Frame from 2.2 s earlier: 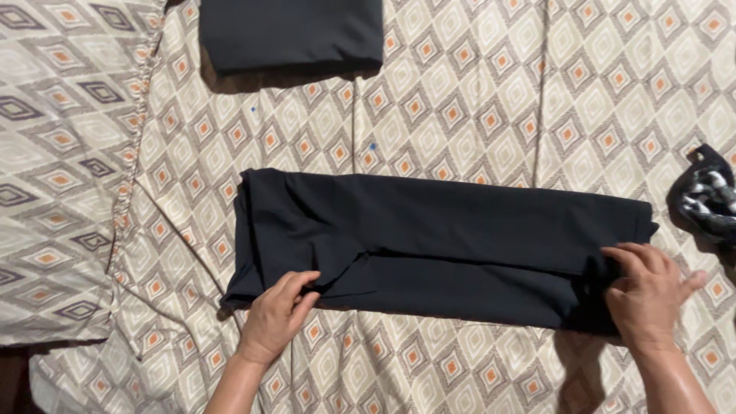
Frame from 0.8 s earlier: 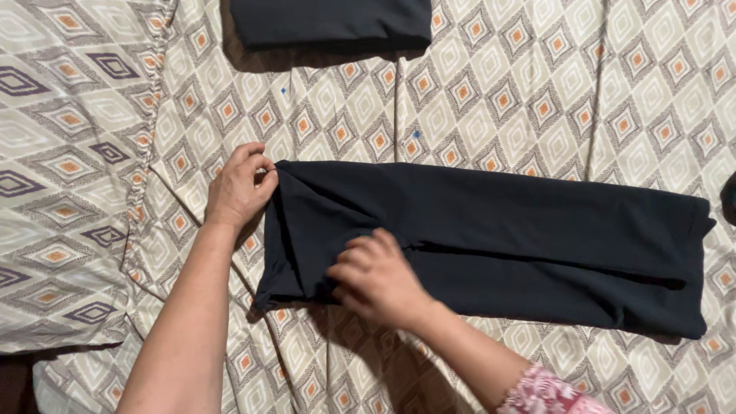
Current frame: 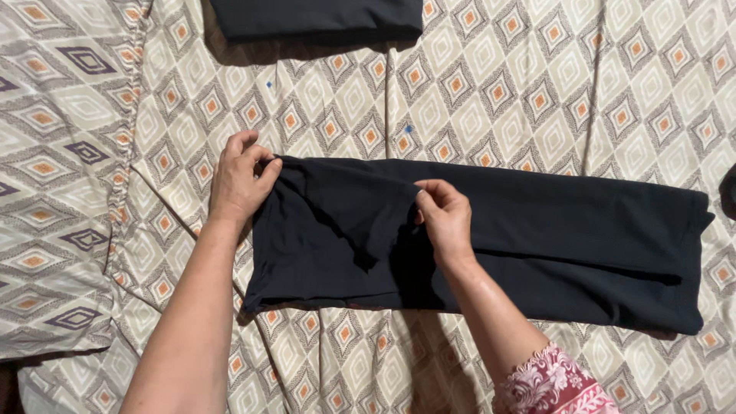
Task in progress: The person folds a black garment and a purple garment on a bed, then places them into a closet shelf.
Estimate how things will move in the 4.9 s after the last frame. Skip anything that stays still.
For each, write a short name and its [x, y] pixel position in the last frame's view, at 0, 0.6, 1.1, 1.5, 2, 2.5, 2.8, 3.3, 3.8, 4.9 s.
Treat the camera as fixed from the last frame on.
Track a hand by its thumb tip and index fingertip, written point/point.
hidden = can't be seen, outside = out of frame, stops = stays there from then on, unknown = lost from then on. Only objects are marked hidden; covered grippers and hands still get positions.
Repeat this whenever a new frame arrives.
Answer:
black T-shirt with embroidered logo: [474, 244] [457, 245] [424, 243] [419, 242] [394, 235] [385, 231] [384, 227] [386, 228] [382, 226] [367, 237]
left hand: [279, 164]/[270, 161] [399, 211]/[382, 167] [410, 227]/[401, 183] [408, 222]/[403, 184] [410, 222]/[405, 185] [451, 243]/[438, 246] [480, 259]/[463, 255] [458, 264]/[465, 241] [463, 238]/[417, 199] [405, 239]/[405, 213]
right hand: [417, 191]/[412, 185] [485, 227]/[487, 212] [623, 277]/[669, 275] [610, 277]/[611, 264] [452, 250]/[477, 225] [530, 271]/[531, 254] [522, 272]/[523, 255] [520, 274]/[522, 257] [465, 280]/[486, 240] [476, 270]/[499, 244]

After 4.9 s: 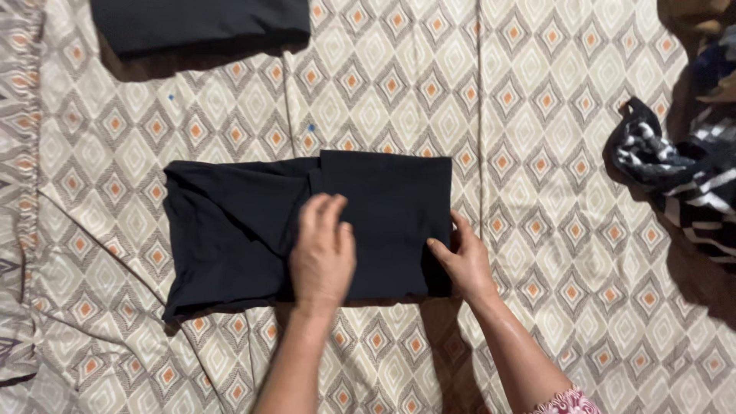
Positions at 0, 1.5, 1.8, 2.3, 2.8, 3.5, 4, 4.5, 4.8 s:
black T-shirt with embroidered logo: [313, 232] [251, 255] [254, 257] [218, 265] [225, 255] [293, 230] [273, 202] outside outside
folded charcoal garment: [201, 23] [201, 23] [201, 23] [201, 23] [201, 23] [201, 23] [201, 23] [221, 42] [232, 53]
left hand: [346, 224]/[340, 199] [195, 276]/[172, 233] [188, 288]/[168, 260] [231, 353]/[202, 297] [187, 315]/[189, 292] [208, 251]/[244, 247] [212, 208]/[209, 170] outside [173, 26]/outside
right hand: [430, 242]/[447, 213] [329, 259]/[317, 230] [321, 232]/[315, 200] [251, 310]/[212, 269] [242, 302]/[205, 271] [338, 199]/[325, 210] [340, 197]/[342, 162] outside [286, 2]/outside

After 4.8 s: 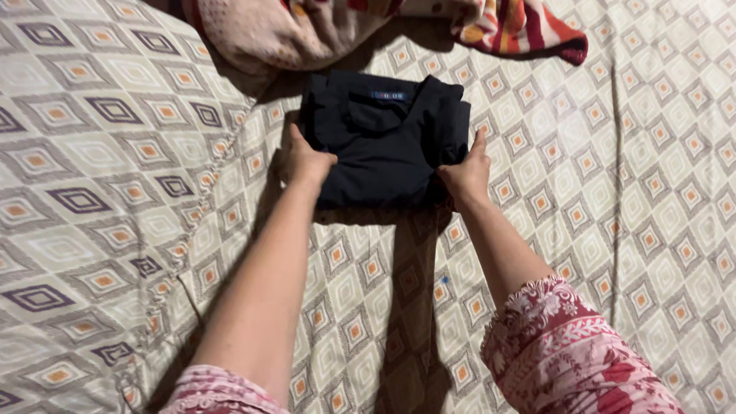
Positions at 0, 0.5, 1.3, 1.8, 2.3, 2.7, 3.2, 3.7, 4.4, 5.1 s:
black T-shirt with embroidered logo: [385, 144] [422, 220] [466, 369] [534, 384] [478, 303] [480, 318] [511, 393] [511, 381] outside outside
folded charcoal garment: [379, 198] [399, 222] [441, 275] [441, 275] [441, 275] [441, 275] [441, 275] [571, 303] outside outside
left hand: [332, 160]/[290, 122] [359, 231]/[338, 192] [411, 373]/[375, 345] [501, 336]/[509, 308] [471, 249]/[464, 213] [472, 262]/[440, 229] [466, 402]/[430, 369] [460, 366]/[430, 324] outside/[553, 400] outside
right hand: [446, 167]/[476, 132] [497, 256]/[493, 236] outside/[570, 388] outside [449, 370]/[444, 373] [482, 360]/[466, 352] outside outside outside outside

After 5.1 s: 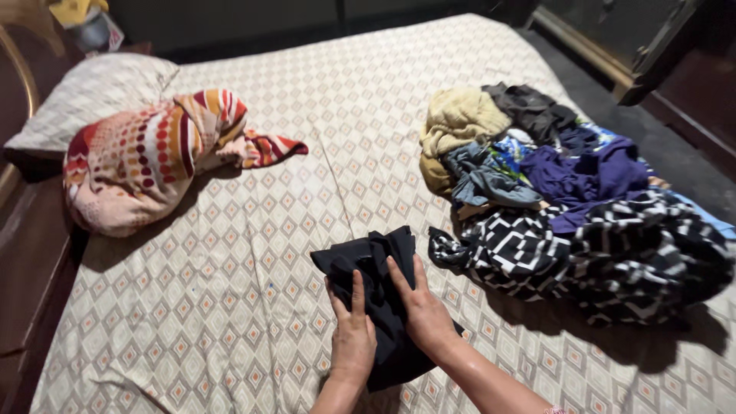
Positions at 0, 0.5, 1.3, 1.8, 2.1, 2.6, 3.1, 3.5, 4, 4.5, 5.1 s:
black T-shirt with embroidered logo: [377, 297] [409, 315] outside outside outside outside outside outside outside outside outside
folded charcoal garment: [403, 373] [422, 399] outside outside outside outside outside outside outside outside outside
left hand: [366, 316]/[351, 271] [382, 338]/[404, 272] outside outside outside outside outside outside outside outside outside
right hand: [415, 309]/[390, 258] [452, 326]/[418, 269] outside outside outside outside outside outside outside outside outside

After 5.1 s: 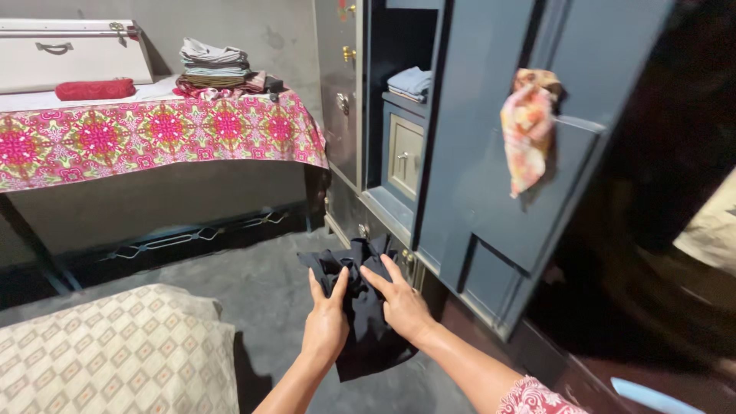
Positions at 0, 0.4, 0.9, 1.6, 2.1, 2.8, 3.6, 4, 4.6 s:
black T-shirt with embroidered logo: [362, 305] [329, 230] [336, 169] [369, 120] [397, 92] [508, 115] [493, 99] [507, 103] [497, 107]
folded charcoal garment: [375, 365] [328, 262] [320, 184] [334, 118] [331, 75] [437, 95] [419, 72] [433, 75] hidden
left hand: [332, 315]/[343, 268] [299, 226]/[307, 192] [304, 157]/[316, 133] [334, 98]/[343, 74] [347, 59]/[352, 35] [449, 77]/[462, 66] [430, 84]/[434, 63] [424, 89]/[433, 82] [415, 82]/[424, 76]
right hand: [390, 300]/[361, 267] [345, 217]/[324, 193] [342, 153]/[330, 132] [362, 104]/[355, 82] [369, 66]/[363, 44] [480, 78]/[489, 70] [442, 88]/[453, 53] [462, 73]/[473, 62] [454, 75]/[456, 68]

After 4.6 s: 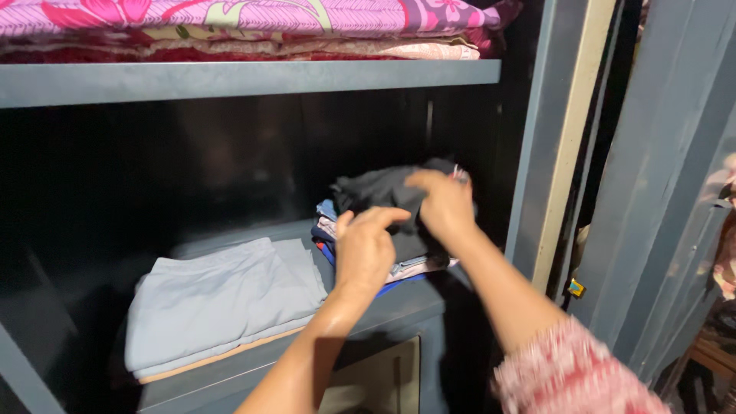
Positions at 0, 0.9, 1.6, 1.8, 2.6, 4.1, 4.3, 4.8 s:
left hand: [381, 233]/[405, 216] [407, 190]/[387, 180] [417, 194]/[385, 179] [422, 199]/[386, 181] [436, 268]/[414, 236] outside outside outside
right hand: [432, 190]/[410, 176] [396, 197]/[411, 180] [405, 190]/[417, 178] [415, 192]/[421, 180] [444, 319]/[449, 270] outside outside outside

